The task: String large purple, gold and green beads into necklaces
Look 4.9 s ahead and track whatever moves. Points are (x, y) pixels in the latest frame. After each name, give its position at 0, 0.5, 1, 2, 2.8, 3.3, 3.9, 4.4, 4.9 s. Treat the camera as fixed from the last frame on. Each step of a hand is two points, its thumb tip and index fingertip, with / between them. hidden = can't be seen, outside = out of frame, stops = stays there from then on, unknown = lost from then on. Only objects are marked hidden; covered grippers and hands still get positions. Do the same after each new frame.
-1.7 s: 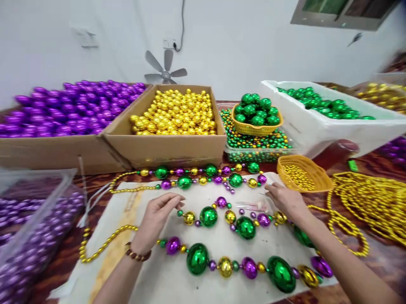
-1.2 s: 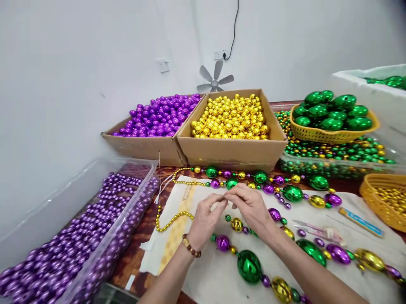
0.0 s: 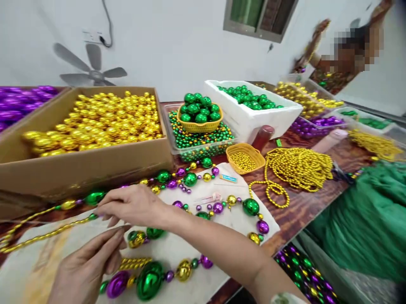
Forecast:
purple, gold and green bead necklace: (153, 233) (160, 224) (156, 229) (148, 236) (148, 237) (154, 231) (143, 239) (129, 265) (143, 240)
pink thread snips: (210, 199) (210, 199) (208, 198) (92, 244) (87, 248) (210, 191) (220, 197) stops

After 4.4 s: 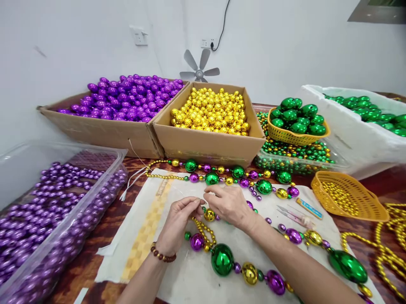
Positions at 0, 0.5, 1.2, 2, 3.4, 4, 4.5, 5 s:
purple, gold and green bead necklace: (219, 228) (230, 215) (226, 218) (223, 234) (228, 211) (222, 234) (230, 207) (220, 205)
left hand: (200, 201)/(206, 204) (199, 201)/(204, 205) (197, 201)/(200, 199) (195, 196)/(193, 197) (197, 201)/(195, 203) (195, 197)/(190, 199) (197, 198)/(196, 201) (190, 190)/(189, 191)
right hand: (209, 198)/(207, 198) (215, 188)/(213, 193) (201, 188)/(200, 194) (213, 206)/(213, 213) (199, 205)/(194, 209) (204, 206)/(204, 212) (200, 204)/(195, 207) (208, 193)/(208, 198)

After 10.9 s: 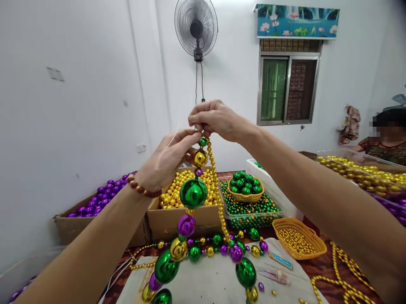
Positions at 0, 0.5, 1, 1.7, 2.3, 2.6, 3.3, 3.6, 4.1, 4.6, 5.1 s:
purple, gold and green bead necklace: (193, 196) (224, 238) (211, 264) (188, 294) outside outside outside outside outside outside outside
left hand: (206, 135)/(206, 135) (226, 181)/(225, 179) (210, 216)/(209, 215) (189, 243)/(187, 248) (199, 270)/(197, 273) (194, 269)/(192, 273) (195, 279)/(195, 282) (199, 285)/(198, 289) (188, 283)/(188, 287) (190, 276)/(191, 278) (200, 275)/(200, 277)
right hand: (191, 121)/(195, 125) (212, 169)/(216, 175) (202, 202)/(205, 211) (204, 234)/(201, 239) (204, 278)/(199, 277) outside (210, 264)/(208, 271) (191, 277)/(193, 283) (199, 258)/(200, 273) (201, 276)/(201, 284) (208, 264)/(206, 270)

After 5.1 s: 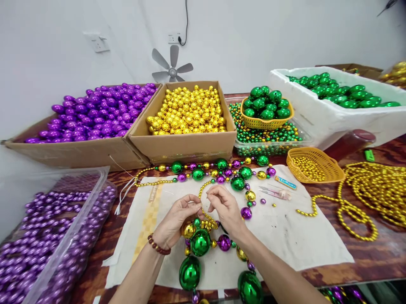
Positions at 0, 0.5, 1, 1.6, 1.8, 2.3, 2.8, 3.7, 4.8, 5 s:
left hand: (202, 205)/(201, 203) (200, 201)/(198, 205) (202, 207)/(197, 208) (197, 204)/(198, 204) (193, 202)/(193, 202) (191, 197)/(187, 198) (196, 199)/(195, 200) (194, 205)/(190, 205) (188, 199)/(185, 200) (187, 200)/(184, 200)
right hand: (211, 195)/(208, 199) (208, 200)/(207, 208) (212, 203)/(205, 207) (199, 203)/(198, 206) (213, 197)/(213, 197) (220, 196)/(223, 198) (202, 177)/(201, 182) (200, 205)/(199, 209) (197, 199)/(194, 201) (189, 199)/(188, 203)

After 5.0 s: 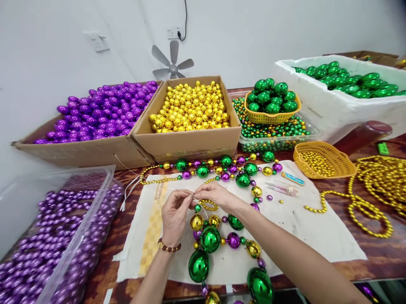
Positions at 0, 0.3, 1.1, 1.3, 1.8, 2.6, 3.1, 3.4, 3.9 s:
purple, gold and green bead necklace: (210, 239) (210, 239) (210, 239) (210, 240) (209, 240) (210, 241) (215, 232) (213, 233) (211, 237)
pink thread snips: (283, 189) (283, 189) (283, 189) (283, 189) (283, 189) (283, 189) (283, 189) (278, 185) (263, 177)
left hand: (192, 197)/(190, 197) (190, 198)/(187, 197) (191, 200)/(191, 199) (190, 200)/(190, 199) (188, 199)/(186, 199) (188, 196)/(186, 199) (190, 189)/(185, 188) (195, 186)/(189, 186) (187, 190)/(184, 191)
right hand: (195, 196)/(194, 200) (197, 196)/(196, 198) (194, 199)/(193, 200) (194, 198)/(193, 200) (205, 196)/(204, 197) (202, 196)/(203, 198) (224, 175)/(221, 176) (288, 188)/(285, 188) (272, 182)/(266, 178)

